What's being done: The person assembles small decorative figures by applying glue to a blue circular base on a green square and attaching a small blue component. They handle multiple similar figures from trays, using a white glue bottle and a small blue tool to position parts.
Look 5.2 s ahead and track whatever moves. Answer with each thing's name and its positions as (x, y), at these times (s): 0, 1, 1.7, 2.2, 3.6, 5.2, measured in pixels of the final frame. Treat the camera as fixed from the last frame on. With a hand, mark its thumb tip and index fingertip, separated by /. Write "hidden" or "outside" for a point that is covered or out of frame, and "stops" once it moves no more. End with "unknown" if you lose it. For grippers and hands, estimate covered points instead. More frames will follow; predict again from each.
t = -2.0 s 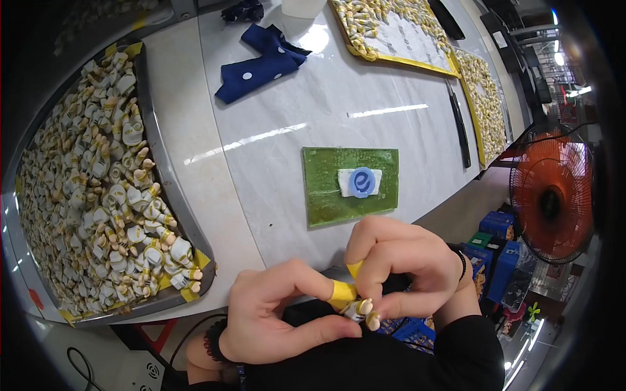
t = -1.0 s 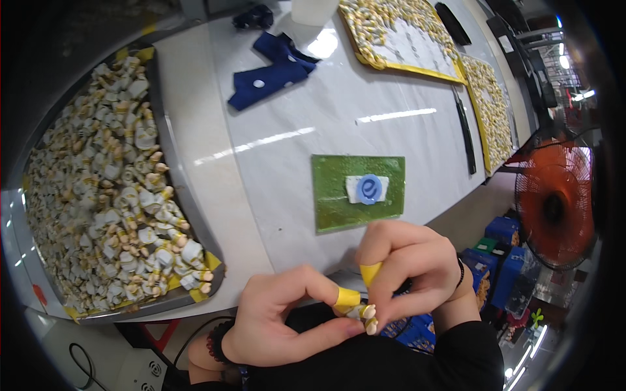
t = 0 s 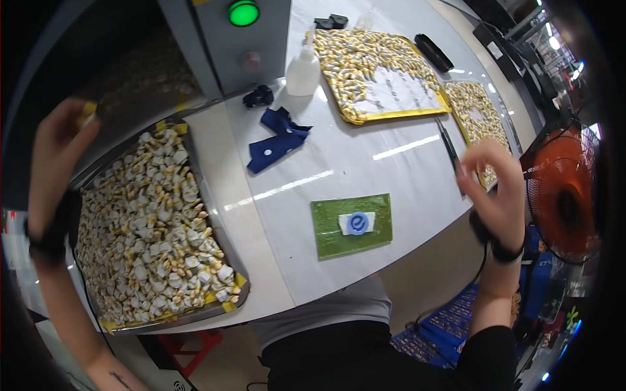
small white and yellow figure body: hidden (319, 324) (328, 309) (338, 315) (312, 311) (319, 330)
small figure arm piece: hidden (380, 223) (369, 278) hidden (326, 315) (338, 338)
left hand: (95, 127)/(91, 110) (315, 336)/(326, 306) (311, 308)/(334, 300) (324, 303)/(346, 310) (323, 325)/(316, 295) (331, 343)/(320, 316)
right hand: (460, 177)/(465, 166) (400, 232)/(388, 219) (380, 261)/(375, 260) (353, 303)/(347, 290) (491, 122)/(488, 114) (399, 226)/(382, 215)

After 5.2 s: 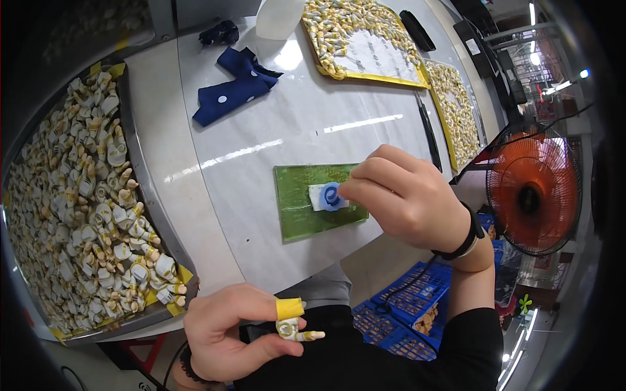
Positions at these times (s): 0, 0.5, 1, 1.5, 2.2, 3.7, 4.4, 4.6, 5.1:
small white and yellow figure body: (288, 328) (289, 328) (307, 320) (313, 327) (311, 323) hidden hidden hidden hidden
small figure arm piece: (311, 336) (313, 336) (332, 325) (337, 335) (333, 336) hidden hidden hidden hidden
small figure arm piece: hidden (331, 200) (347, 305) (327, 316) (327, 317) hidden hidden hidden hidden
left hand: (304, 343)/(285, 311) (309, 345)/(287, 310) (321, 328)/(305, 296) (328, 332)/(312, 312) (331, 319)/(308, 299) (74, 51)/(75, 22) outside/(144, 388) outside (283, 379)/(310, 351)
right hand: (368, 201)/(351, 188) (360, 206)/(343, 195) (350, 297)/(353, 290) (332, 313)/(333, 306) (335, 316)/(334, 306) (390, 287)/(392, 262) (424, 77)/(427, 72) (382, 44)/(384, 36) (381, 35)/(383, 32)

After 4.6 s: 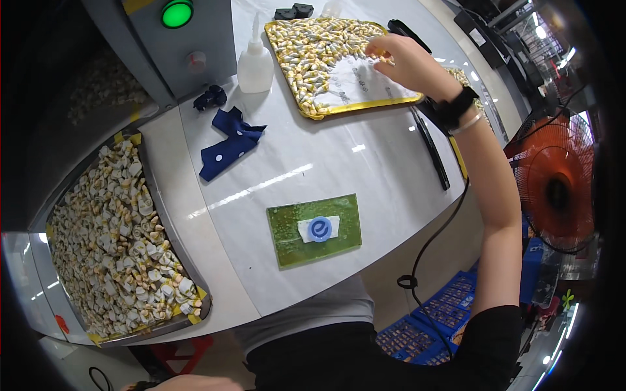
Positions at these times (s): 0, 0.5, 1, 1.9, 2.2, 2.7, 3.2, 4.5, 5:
small white and yellow figure body: hidden (272, 366) (280, 321) (280, 308) (307, 313) (315, 322) (319, 324) (290, 331) (272, 326)
small figure arm piece: hidden hidden (329, 226) (326, 232) (320, 296) hidden hidden (304, 340) (284, 337)
left hand: outside (262, 373)/(299, 358) (257, 331)/(300, 303) (251, 311)/(295, 295) (276, 298)/(316, 309) (295, 300)/(320, 320) (298, 308)/(326, 306) (304, 347)/(294, 310) (278, 340)/(276, 306)
right hand: (369, 65)/(370, 55) (365, 57)/(367, 52) (357, 225)/(340, 221) (351, 233)/(336, 227) (331, 275)/(326, 279) (321, 309)/(310, 299) (325, 312)/(316, 305) (480, 120)/(481, 108) (479, 114)/(480, 110)

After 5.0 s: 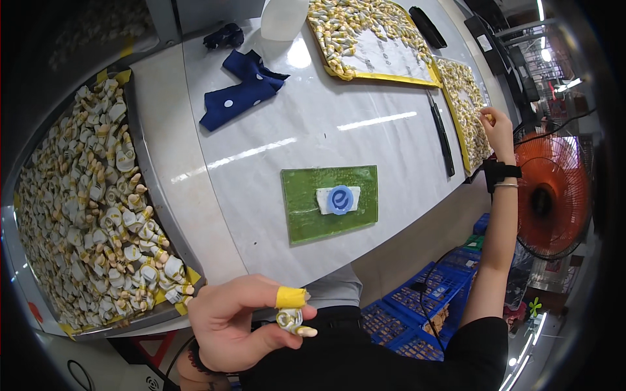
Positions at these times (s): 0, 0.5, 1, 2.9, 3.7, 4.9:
small white and yellow figure body: (290, 319) (286, 324) (281, 333) (326, 332) (327, 320) (331, 324)
small figure arm piece: (306, 331) (304, 338) (300, 347) (345, 343) (344, 334) (346, 336)
small figure arm piece: hidden (386, 202) (358, 201) (324, 325) (334, 313) (337, 325)
left hand: (300, 336)/(293, 293) (297, 342)/(288, 298) (297, 364)/(283, 308) (331, 333)/(312, 315) (335, 324)/(319, 306) (333, 334)/(328, 319)
right hand: (482, 114)/(483, 111) (402, 198)/(394, 192) (375, 200)/(366, 192) (354, 326)/(331, 314) (341, 314)/(342, 305) (339, 339)/(346, 313)

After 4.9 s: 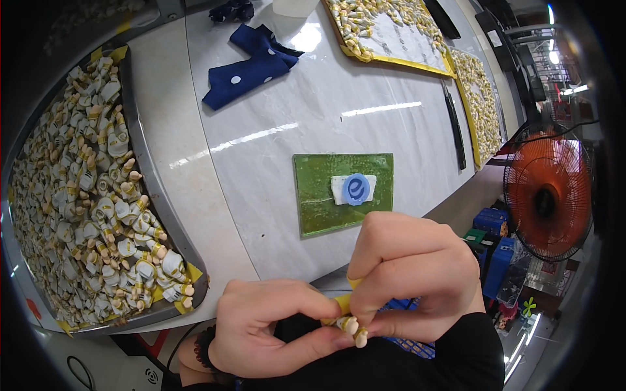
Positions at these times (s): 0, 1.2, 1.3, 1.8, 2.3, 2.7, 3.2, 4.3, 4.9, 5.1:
white plastic glue bottle: (294, 6) (294, 6) (294, 6) outside (445, 167) (427, 207) (421, 204) (432, 144) stops
left hand: (346, 334)/(341, 319) (351, 335)/(340, 317) (345, 340)/(336, 317) (121, 295)/(84, 277) (302, 310)/(295, 308) (277, 288)/(272, 283) (277, 288)/(270, 284) (274, 285)/(266, 283) (269, 284)/(264, 281) (269, 286)/(264, 281)
right hand: (354, 341)/(363, 314) (357, 352)/(362, 322) (370, 358)/(371, 316) (292, 11)/outside (430, 192)/(434, 161) (411, 228)/(420, 204) (407, 223)/(415, 200) (424, 156)/(422, 139) stops

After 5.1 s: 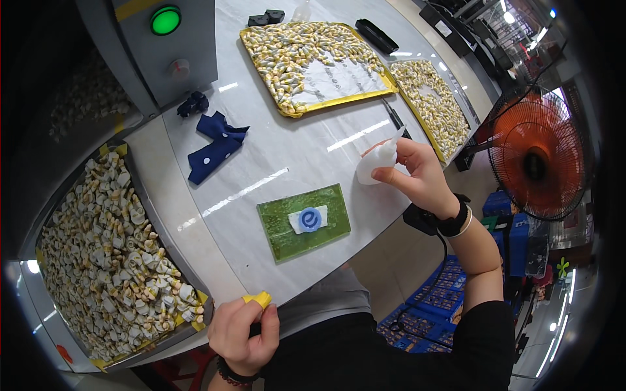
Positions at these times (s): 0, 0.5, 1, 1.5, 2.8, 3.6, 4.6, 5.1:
white plastic glue bottle: (377, 162) (376, 162) (379, 185) (365, 192) (345, 201) (378, 178) (361, 181) (364, 180)
left hand: (265, 306)/(258, 301) (270, 305)/(260, 304) (271, 306)/(261, 304) (273, 308)/(262, 305) (272, 309)/(263, 306) (280, 312)/(268, 308) (285, 314)/(272, 308) (284, 315)/(271, 308)
right hand: (374, 175)/(370, 159) (372, 171)/(372, 163) (374, 199)/(378, 182) (379, 195)/(379, 186) (389, 198)/(378, 178) (377, 195)/(366, 181) (354, 203)/(331, 193) (357, 199)/(332, 191)

